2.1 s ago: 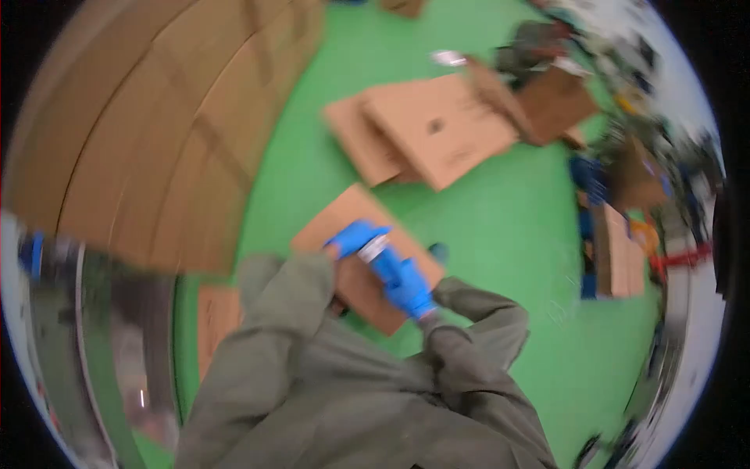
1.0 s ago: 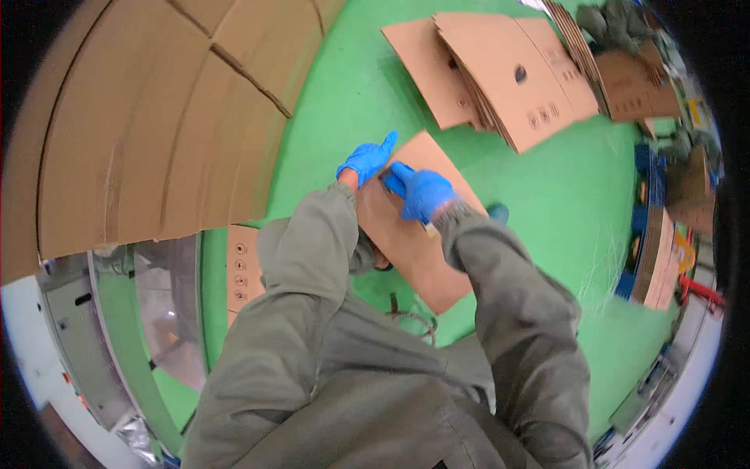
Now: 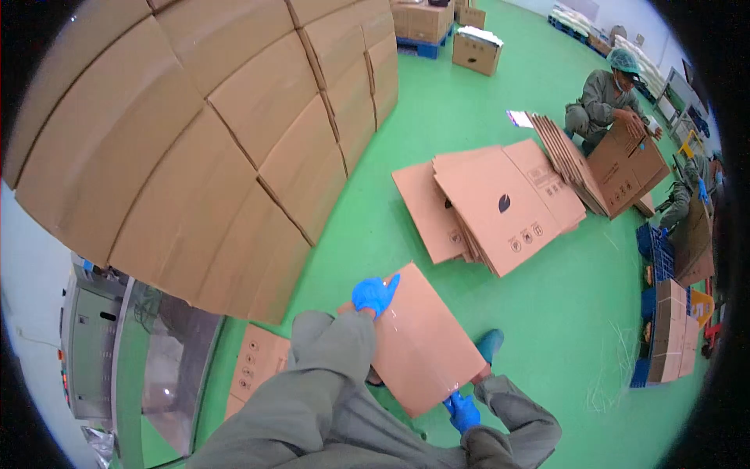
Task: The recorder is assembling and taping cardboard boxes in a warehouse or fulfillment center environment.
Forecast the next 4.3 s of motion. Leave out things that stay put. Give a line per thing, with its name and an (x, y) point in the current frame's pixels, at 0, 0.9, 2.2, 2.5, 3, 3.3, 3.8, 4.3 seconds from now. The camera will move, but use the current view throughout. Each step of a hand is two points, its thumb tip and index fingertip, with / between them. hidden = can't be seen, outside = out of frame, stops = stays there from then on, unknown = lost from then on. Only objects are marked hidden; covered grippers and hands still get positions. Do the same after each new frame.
blue tape dispenser: (451, 403) (434, 389) (474, 324) (470, 321) (485, 320) (483, 320) (494, 314) (498, 321)
printed cardboard box: (416, 340) (364, 266) (358, 254) stops
cardboard box with leaf logo: (510, 202) (510, 202) (510, 202) (510, 202) (510, 202) (504, 204) (501, 212) (486, 226)
pile of flattened cardboard boxes: (475, 209) (475, 209) (475, 209) (475, 209) (475, 209) (484, 216) (485, 223) (482, 236)
left hand: (397, 276)/(380, 290) (371, 339)/(338, 311) (400, 287)/(395, 287) (435, 255)/(426, 255) (404, 228)/(409, 233) (414, 239)/(418, 243) (413, 242)/(421, 243) (491, 316)/(489, 311)
right hand: (456, 413)/(452, 390) (430, 394)/(434, 370) (482, 327)/(482, 299) (473, 329)/(466, 311) (490, 334)/(488, 307) (493, 338)/(485, 307) (505, 333)/(498, 303) (505, 336)/(503, 310)

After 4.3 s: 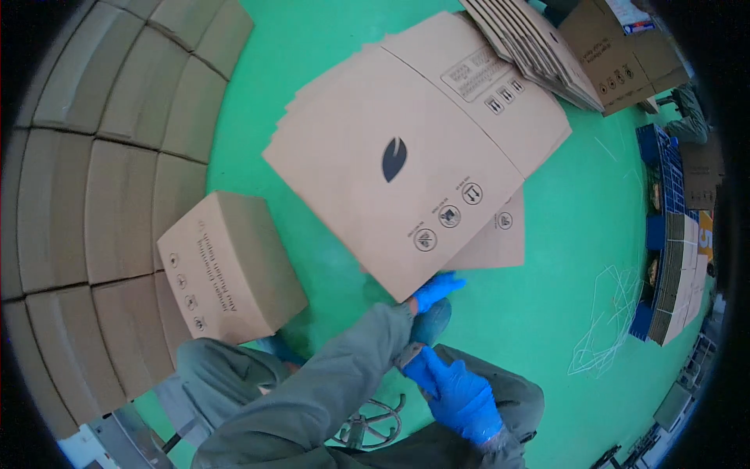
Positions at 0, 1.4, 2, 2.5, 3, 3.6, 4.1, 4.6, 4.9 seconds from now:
blue tape dispenser: (420, 368) (370, 343) (358, 325) (360, 318) (355, 311) (350, 314) (362, 308) (407, 313) (399, 352)
printed cardboard box: (229, 267) (229, 264) (223, 172) (227, 132) (228, 134) (233, 192) (222, 162) stops
cardboard box with leaf logo: (412, 152) (508, 187) stops
pile of flattened cardboard boxes: (412, 164) (435, 144) stops
left hand: (445, 286)/(444, 276) (224, 301)/(196, 318) (266, 227)/(217, 208) (253, 164)/(215, 150) (261, 174)/(221, 162) (265, 255)/(227, 232) (240, 212)/(207, 191) (197, 381)/(205, 383) (287, 405)/(290, 401)
right hand: (432, 392)/(430, 349) (377, 357)/(371, 308) (363, 340)/(357, 295) (362, 334)/(361, 285) (358, 325)/(358, 279) (360, 331)/(355, 280) (373, 323)/(367, 270) (408, 313)/(387, 274) (407, 354)/(380, 316)

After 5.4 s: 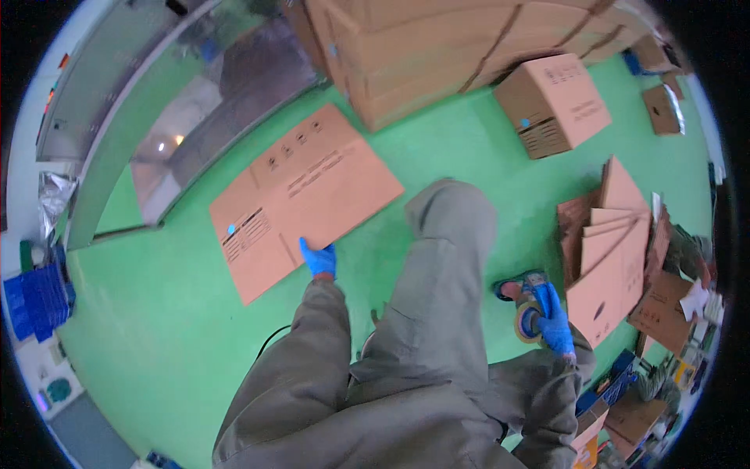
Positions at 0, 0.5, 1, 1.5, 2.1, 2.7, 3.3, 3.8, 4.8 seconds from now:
blue tape dispenser: (532, 310) (538, 296) (557, 282) (581, 280) (579, 310) (545, 238) (581, 212) (600, 245) (524, 191)
printed cardboard box: (302, 199) (367, 228) (466, 274) (572, 325) (526, 222) (559, 206) (542, 181) (575, 222) (568, 203)
left hand: (299, 239)/(308, 228) (272, 160)/(263, 155) (212, 275)/(247, 244) (463, 362)/(455, 309) (532, 198)/(521, 196) (557, 169)/(527, 136) (512, 140)/(504, 121) (483, 221)/(474, 199) (527, 210)/(533, 143)
right hand: (536, 319)/(545, 282) (535, 312)/(552, 277) (549, 295)/(573, 268) (578, 286)/(592, 281) (569, 318)/(592, 301) (524, 248)/(558, 239) (566, 227)/(596, 214) (583, 248)/(605, 249) (515, 202)/(534, 204)

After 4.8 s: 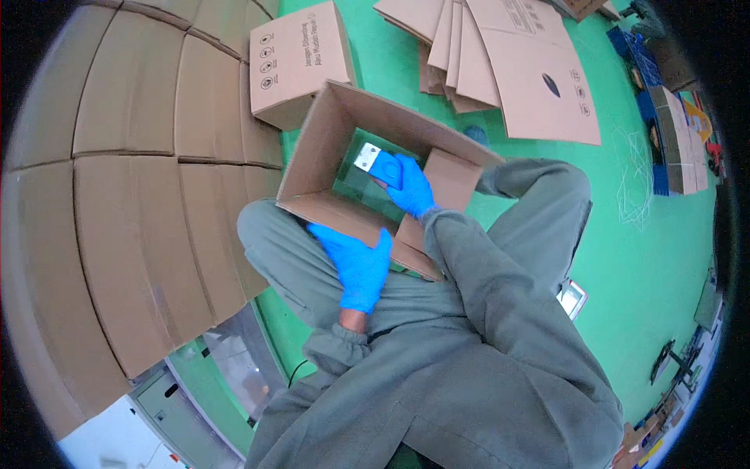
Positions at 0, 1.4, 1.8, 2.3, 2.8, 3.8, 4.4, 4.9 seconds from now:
blue tape dispenser: (381, 165) (429, 141) (409, 150) (396, 168) (387, 157) (326, 148) (463, 207) (462, 213)
printed cardboard box: (381, 178) (376, 186) (376, 181) (383, 167) (384, 166) (400, 174) (399, 167) (393, 170)
left hand: (378, 222)/(315, 204) (397, 207)/(346, 168) (342, 182)/(320, 151) (375, 139)/(356, 114) (386, 126)/(382, 124) (318, 119)/(316, 134) (322, 112)/(319, 132) (320, 116)/(314, 139)
right hand: (388, 182)/(397, 155) (431, 143)/(435, 119) (422, 153)/(415, 134) (413, 184)/(404, 144) (405, 181)/(392, 136) (343, 159)/(323, 137) (482, 220)/(460, 196) (469, 219)/(453, 200)

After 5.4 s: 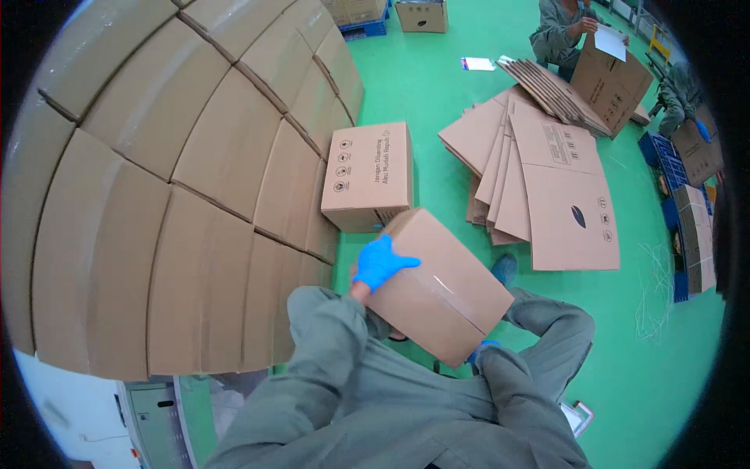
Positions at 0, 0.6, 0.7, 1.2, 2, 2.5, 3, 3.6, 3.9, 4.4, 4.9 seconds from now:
blue tape dispenser: (476, 358) (464, 339) (464, 337) (460, 340) (462, 332) (502, 301) (493, 350) (508, 350) (540, 346) (463, 354) (508, 323)
printed cardboard box: (434, 285) (370, 147) (352, 145) (345, 140) (349, 142) stops
cardboard box with leaf logo: (566, 193) (566, 193) (566, 193) (566, 193) (566, 193) (566, 193) (566, 193) (570, 189) (469, 233) (442, 305) (481, 282)
left hand: (413, 262)/(392, 246) (373, 200)/(311, 207) (398, 199)/(333, 188) (383, 172)/(358, 141) (380, 170)/(362, 147) (414, 220)/(407, 228) (526, 259)/(517, 261) (550, 215)/(546, 217) (460, 360)/(448, 340) (437, 283)/(424, 278) (441, 286)/(410, 255)
right hand: (476, 354)/(479, 348) (464, 354)/(465, 326) (465, 353)/(467, 326) (460, 345)/(464, 325) (462, 342)/(465, 320) (502, 319)/(502, 290) (500, 374)/(491, 345) (512, 358)/(517, 332) (540, 350)/(559, 329) (447, 369)/(484, 341) (502, 343)/(520, 316)

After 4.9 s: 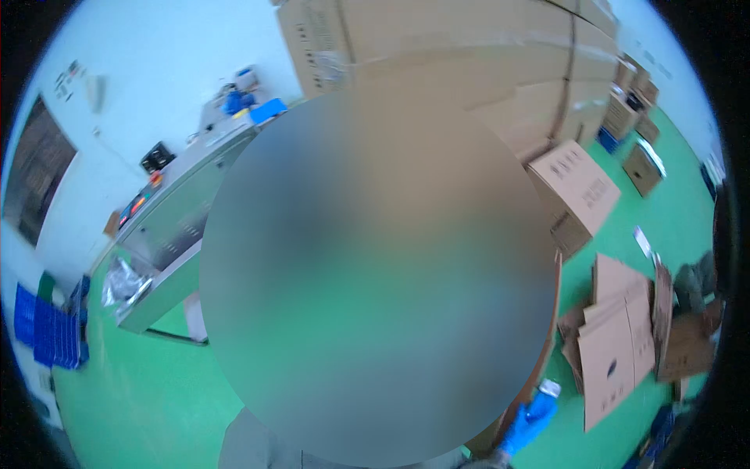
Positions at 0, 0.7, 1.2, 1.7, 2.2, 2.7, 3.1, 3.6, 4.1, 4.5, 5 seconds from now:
blue tape dispenser: (543, 399) (539, 416) (525, 355) (538, 358) (567, 381) (542, 380) (538, 380) (531, 368) (531, 367) (529, 318) (528, 320)
cardboard box with leaf logo: (533, 363) (526, 362) (529, 367) (506, 358) (495, 352) (497, 350) (496, 354) (501, 358) (505, 361) (509, 356) (495, 371)
left hand: (533, 335)/(535, 299) (492, 402)/(494, 363) (528, 356)/(525, 314) (489, 380)/(513, 327) (493, 375)/(510, 325) (527, 347)/(546, 327) (535, 351)/(551, 332) (544, 344)/(550, 331) (554, 351)/(536, 348) (531, 281)/(518, 279) (533, 294)/(515, 298)
right hand: (526, 409)/(552, 401) (531, 407)/(551, 410) (520, 358)/(523, 346) (529, 363)/(547, 367) (560, 386)/(583, 385) (539, 385)/(543, 382) (526, 390)/(554, 378) (519, 385)/(544, 367) (520, 382)/(545, 363) (526, 339)/(540, 313) (525, 335)/(533, 315)

